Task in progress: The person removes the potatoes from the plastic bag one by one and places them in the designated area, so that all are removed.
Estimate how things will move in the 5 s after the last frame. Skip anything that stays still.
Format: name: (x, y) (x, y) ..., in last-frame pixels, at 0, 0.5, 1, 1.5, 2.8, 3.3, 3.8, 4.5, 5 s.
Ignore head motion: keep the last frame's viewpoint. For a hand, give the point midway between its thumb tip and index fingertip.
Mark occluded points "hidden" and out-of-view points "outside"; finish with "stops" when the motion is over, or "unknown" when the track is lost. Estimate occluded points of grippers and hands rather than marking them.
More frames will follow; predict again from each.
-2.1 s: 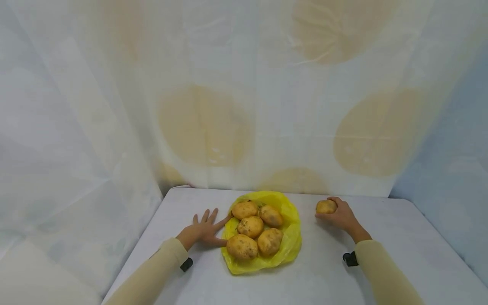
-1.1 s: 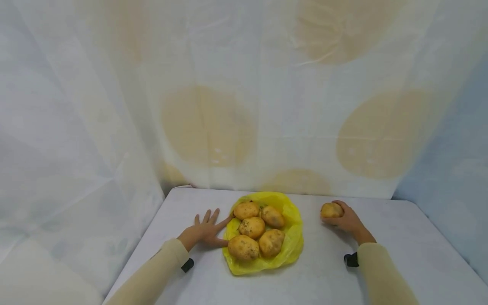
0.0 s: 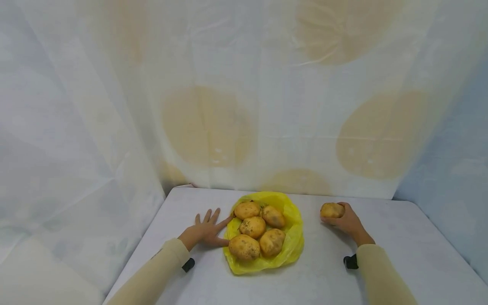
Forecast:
right hand: (331, 211) (333, 211) (338, 205) (364, 203) (352, 196) (338, 197) (317, 199) (306, 209) unknown

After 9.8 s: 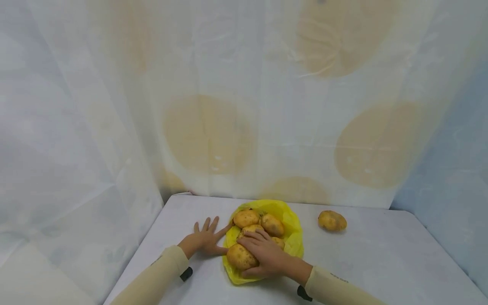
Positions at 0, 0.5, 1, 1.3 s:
yellow-brown potato: (242, 257) (241, 253) (245, 245) hidden
right hand: (240, 257) (239, 252) (242, 244) unknown

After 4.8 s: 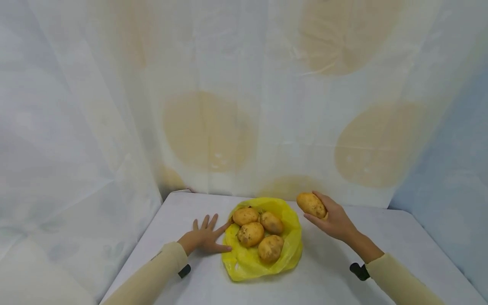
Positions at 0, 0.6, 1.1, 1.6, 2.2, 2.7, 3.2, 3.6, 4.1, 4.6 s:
yellow-brown potato: (311, 205) (325, 203) (334, 203) (347, 204) (360, 209) (364, 215) (363, 224) stops
right hand: (310, 203) (323, 202) (332, 202) (346, 203) (360, 210) (363, 216) (362, 224) stops

